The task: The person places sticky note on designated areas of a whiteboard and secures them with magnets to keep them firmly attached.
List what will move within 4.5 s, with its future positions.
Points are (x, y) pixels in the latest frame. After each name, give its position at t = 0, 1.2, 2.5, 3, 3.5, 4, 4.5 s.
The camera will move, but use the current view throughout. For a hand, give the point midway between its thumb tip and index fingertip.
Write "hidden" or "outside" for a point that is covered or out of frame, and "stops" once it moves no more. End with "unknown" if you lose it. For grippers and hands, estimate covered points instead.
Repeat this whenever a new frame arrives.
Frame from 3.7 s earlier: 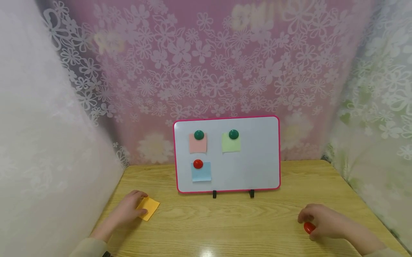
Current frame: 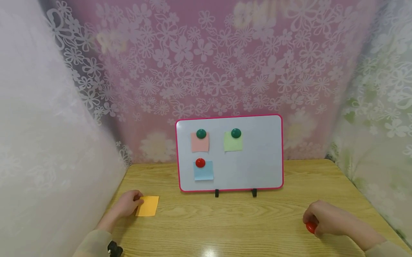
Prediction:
orange sticky note: (147, 206) (147, 207) (153, 204) (162, 203) (171, 204) (181, 206) (190, 207)
red round magnet: (311, 227) (310, 225) (300, 221) (294, 218) (284, 215) (277, 212) (271, 210)
left hand: (148, 199) (149, 200) (154, 199) (161, 198) (170, 198) (180, 199) (188, 201)
right hand: (315, 230) (312, 225) (302, 221) (295, 218) (285, 215) (277, 212) (272, 209)

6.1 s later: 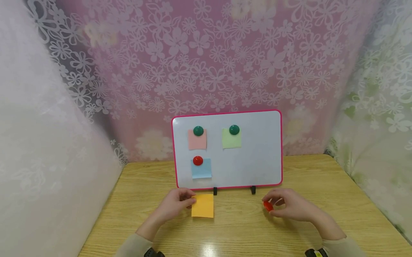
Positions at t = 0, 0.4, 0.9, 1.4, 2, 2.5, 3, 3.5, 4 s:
orange sticky note: (203, 206) (208, 204) (219, 202) (225, 194) (231, 186) (235, 181) (236, 177) (235, 175) (234, 172)
red round magnet: (268, 206) (268, 204) (265, 196) (258, 186) (253, 177) (250, 174) (245, 170) (242, 168) (240, 165)
left hand: (201, 198) (206, 197) (217, 193) (222, 186) (228, 179) (232, 174) (234, 171) (234, 168) (233, 165)
right hand: (270, 206) (269, 205) (266, 197) (259, 188) (255, 178) (252, 175) (247, 172) (244, 169) (242, 166)

